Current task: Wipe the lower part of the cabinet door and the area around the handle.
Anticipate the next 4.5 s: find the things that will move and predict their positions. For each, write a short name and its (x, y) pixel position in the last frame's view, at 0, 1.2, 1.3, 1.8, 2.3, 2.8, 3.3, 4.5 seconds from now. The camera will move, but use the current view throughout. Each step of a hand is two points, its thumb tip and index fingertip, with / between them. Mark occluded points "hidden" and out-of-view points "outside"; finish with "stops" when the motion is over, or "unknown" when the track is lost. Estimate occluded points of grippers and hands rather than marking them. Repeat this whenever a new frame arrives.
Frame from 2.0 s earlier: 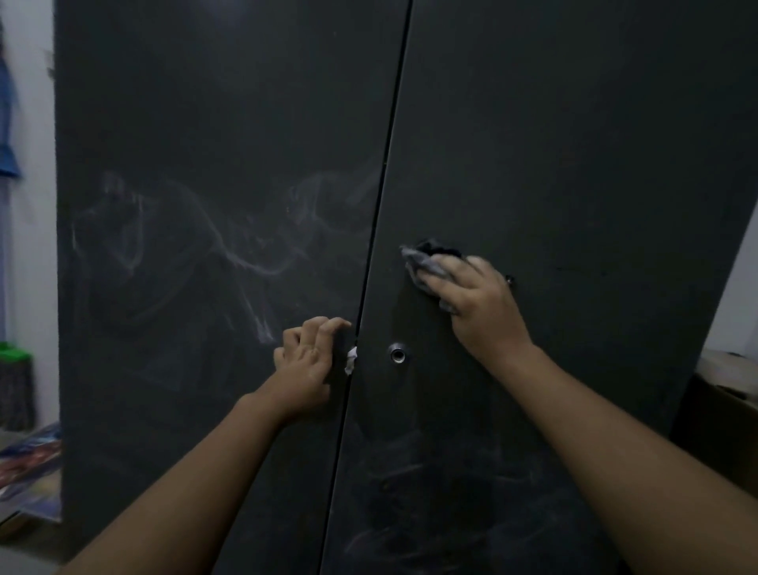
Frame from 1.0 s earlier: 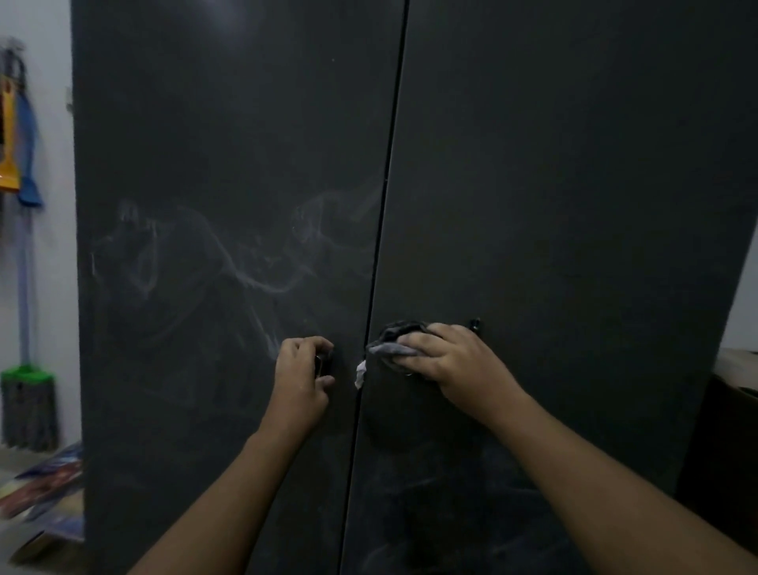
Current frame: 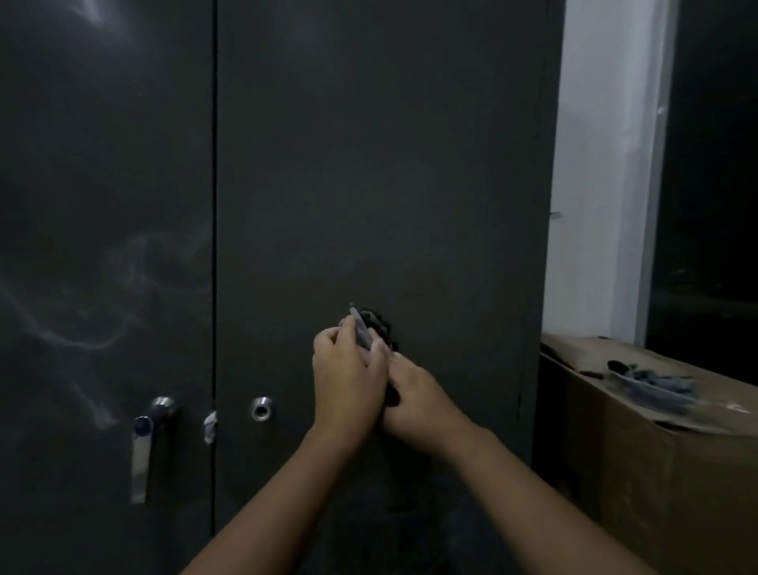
gray and green cleaning cloth: (372, 336) (445, 475) (454, 453) (462, 502) (412, 497) (321, 463) (318, 517) (231, 513)
left hand: (377, 337)/(364, 321) (494, 516)/(514, 488) (497, 477)/(517, 443) (508, 548)/(538, 516) (450, 529)/(472, 485) (325, 491)/(336, 446) (359, 541)/(386, 496) (226, 496)/(229, 466)
right hand: (375, 406)/(350, 344) (548, 461)/(530, 437) (546, 467)/(531, 439) (562, 543)/(534, 494) (515, 548)/(515, 476) (460, 513)/(426, 452) (423, 483)/(414, 398) (331, 484)/(308, 418)

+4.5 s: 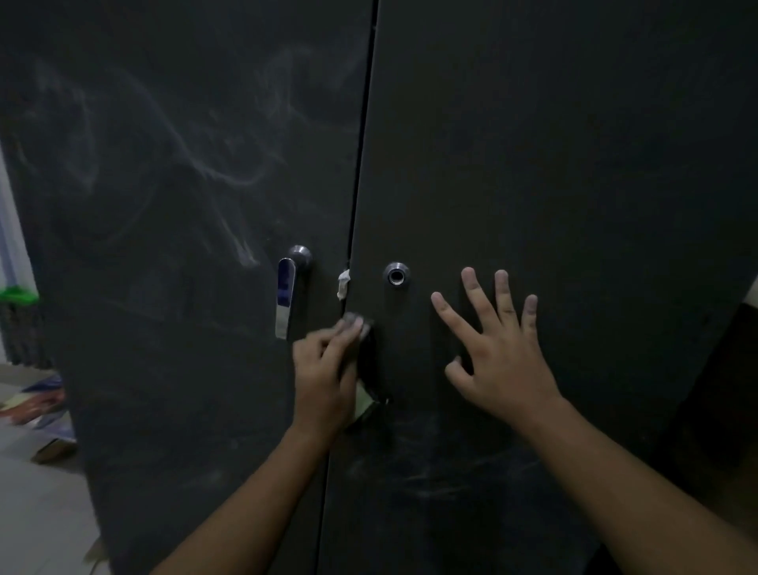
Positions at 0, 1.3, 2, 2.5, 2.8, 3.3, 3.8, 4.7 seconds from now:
gray and green cleaning cloth: (359, 365) (465, 352) (495, 318) (616, 365) (584, 447) (618, 401) (621, 425) (563, 503)
left hand: (354, 350)/(357, 324) (449, 355)/(458, 323) (490, 293)/(487, 267) (647, 367)/(661, 349) (631, 480)/(655, 467) (632, 393)/(638, 376) (670, 451)/(687, 438) (610, 537)/(626, 531)
right hand: (454, 362)/(441, 294) (581, 397)/(597, 351) (595, 465)/(661, 435) (616, 473)/(637, 447) (611, 511)/(619, 471) (617, 482)/(629, 453) (661, 518)/(650, 482) (651, 500)/(629, 476)

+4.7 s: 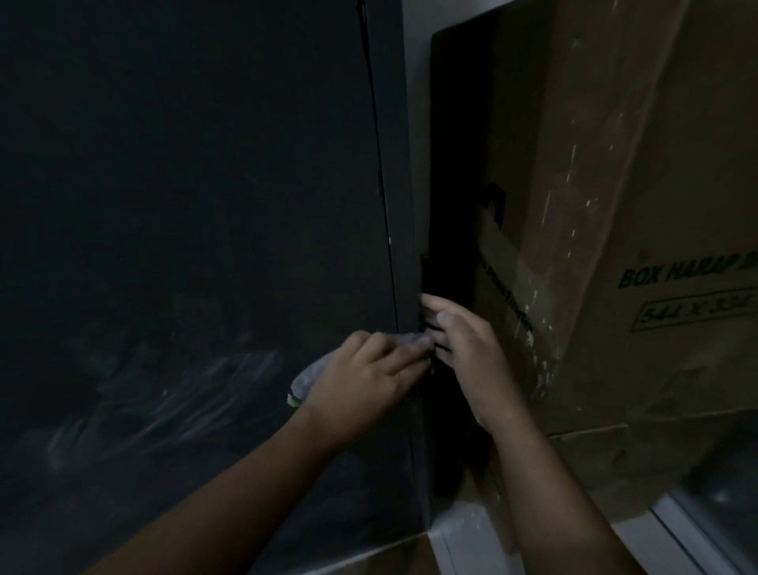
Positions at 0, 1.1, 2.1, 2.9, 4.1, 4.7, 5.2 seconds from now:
gray and green cleaning cloth: (349, 364) (156, 371) (18, 446) (182, 449) (254, 442) (294, 362) (366, 416)
left hand: (404, 376)/(425, 360) (194, 399)/(192, 349) (17, 455)/outside (231, 470)/(242, 444) (283, 483)/(294, 434) (289, 386)/(308, 356) (409, 449)/(421, 422)
right hand: (436, 314)/(414, 297) (304, 401)/(305, 309) (299, 404)/(288, 322) (272, 402)/(277, 321) (332, 394)/(310, 336) (413, 336)/(429, 292) (409, 358)/(419, 305)

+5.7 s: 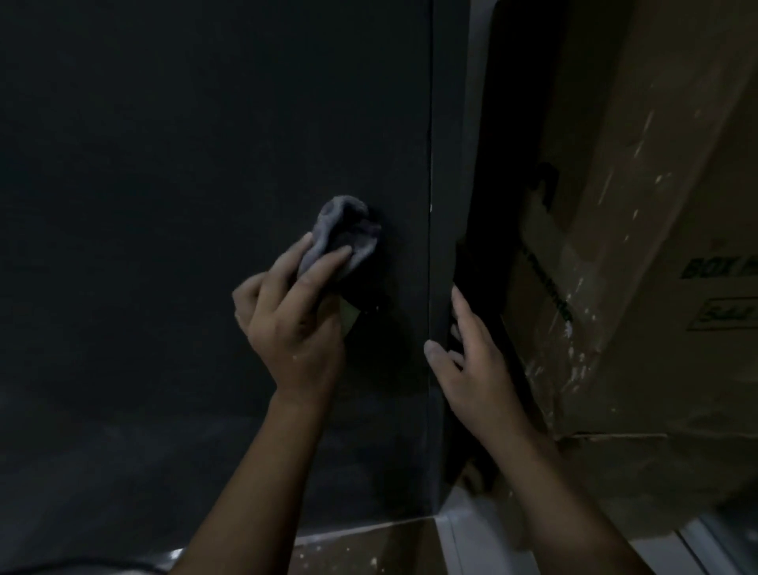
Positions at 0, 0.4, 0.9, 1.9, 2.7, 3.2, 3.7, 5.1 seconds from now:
gray and green cleaning cloth: (340, 245) (400, 311) (412, 367) (401, 417) (335, 314) (189, 284) (42, 205) (211, 454)
left hand: (316, 268)/(333, 247) (430, 341)/(447, 304) (416, 409)/(433, 373) (207, 415)/(222, 362) (116, 405)/(99, 328) (107, 409)/(92, 325) (100, 415)/(69, 328) (59, 399)/(23, 359)
right hand: (427, 340)/(454, 281) (446, 369)/(441, 301) (386, 424)/(449, 347) (413, 412)/(441, 393) (334, 301)/(332, 273) (149, 322)/(127, 321) (49, 208)/outside (170, 498)/(143, 497)

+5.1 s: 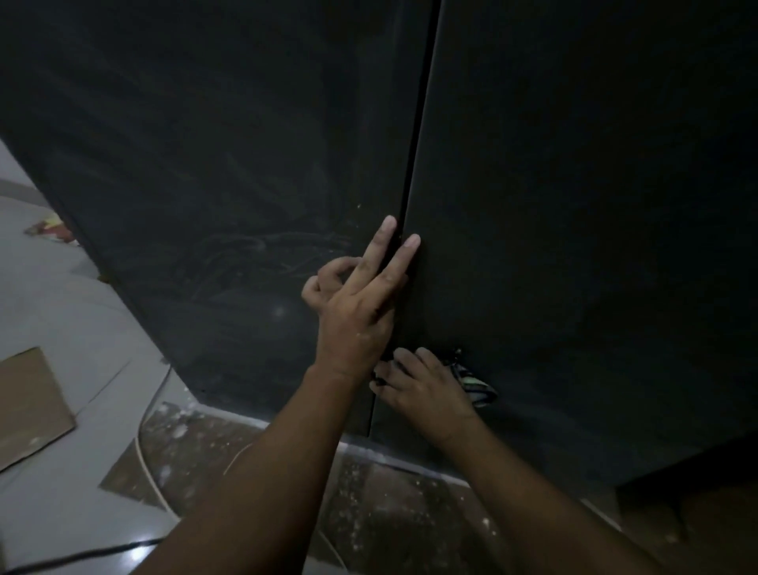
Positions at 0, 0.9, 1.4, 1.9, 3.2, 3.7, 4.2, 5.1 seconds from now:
gray and green cleaning cloth: (444, 379) (508, 382) (563, 401) (576, 438) hidden hidden (526, 452) (489, 430)
left hand: (392, 281)/(409, 233) (419, 307)/(415, 263) (484, 326)/(486, 287) (566, 384)/(586, 345) unknown
right hand: (396, 401)/(376, 390) (499, 391)/(474, 384) (561, 401)/(558, 384) (574, 438)/(583, 427) unknown

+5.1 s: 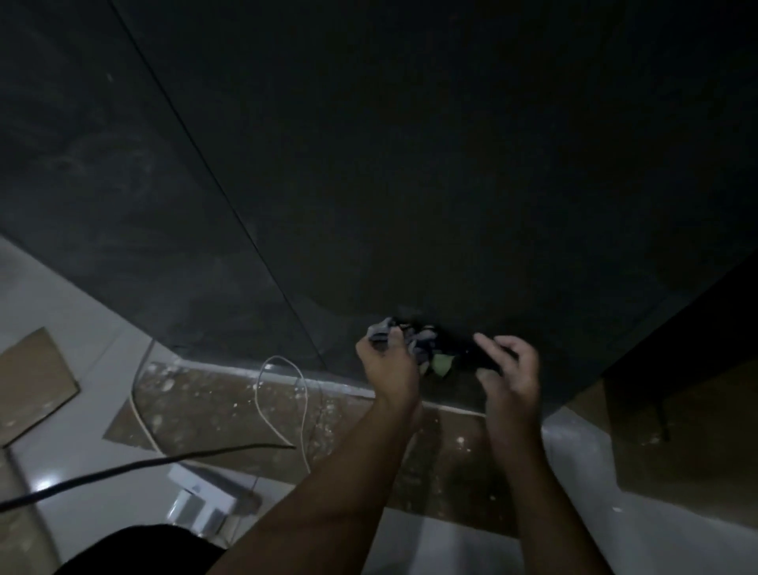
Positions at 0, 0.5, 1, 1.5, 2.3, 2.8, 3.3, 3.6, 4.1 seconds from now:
gray and green cleaning cloth: (410, 344) (320, 311) (421, 313) (323, 328) (353, 385) (376, 382) (402, 380) (387, 342) (393, 353)
left hand: (397, 332)/(386, 333) (323, 305)/(300, 305) (440, 321)/(431, 307) (310, 316)/(295, 311) (329, 376)/(345, 369) unknown
right hand: (475, 370)/(490, 335) (431, 374)/(416, 346) (514, 352)/(530, 316) (423, 364)/(426, 300) (413, 413)/(388, 335) (411, 421)/(394, 341) (447, 393)/(427, 332) (526, 395)/(486, 323) (518, 391)/(493, 325)

